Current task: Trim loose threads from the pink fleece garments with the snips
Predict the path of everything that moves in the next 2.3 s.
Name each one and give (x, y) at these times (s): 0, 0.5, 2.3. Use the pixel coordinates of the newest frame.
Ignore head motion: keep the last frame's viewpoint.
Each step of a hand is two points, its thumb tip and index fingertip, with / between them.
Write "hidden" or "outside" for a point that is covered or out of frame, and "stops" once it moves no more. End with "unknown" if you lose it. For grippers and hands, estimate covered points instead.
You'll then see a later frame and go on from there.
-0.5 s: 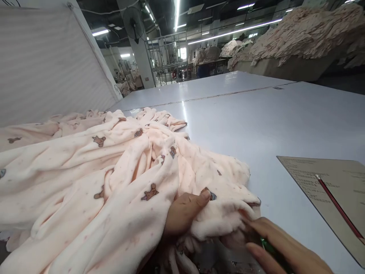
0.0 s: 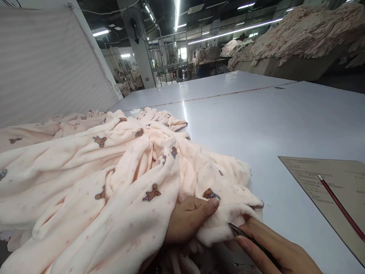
bundle of pink fleece garments: (134, 186) (128, 181) hidden
left hand: (219, 200)/(212, 229) (221, 146)/(220, 153) unknown

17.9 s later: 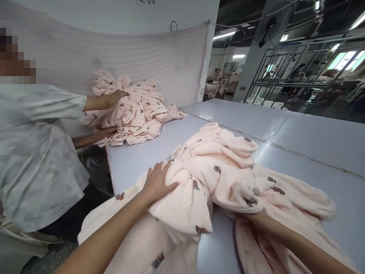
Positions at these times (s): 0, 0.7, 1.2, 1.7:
bundle of ruffled pink fleece garments: (197, 183) (197, 171) (202, 166) (210, 170)
left hand: (172, 181)/(166, 164) (164, 176)/(161, 163) (164, 177)/(161, 162) (162, 179)/(160, 164)

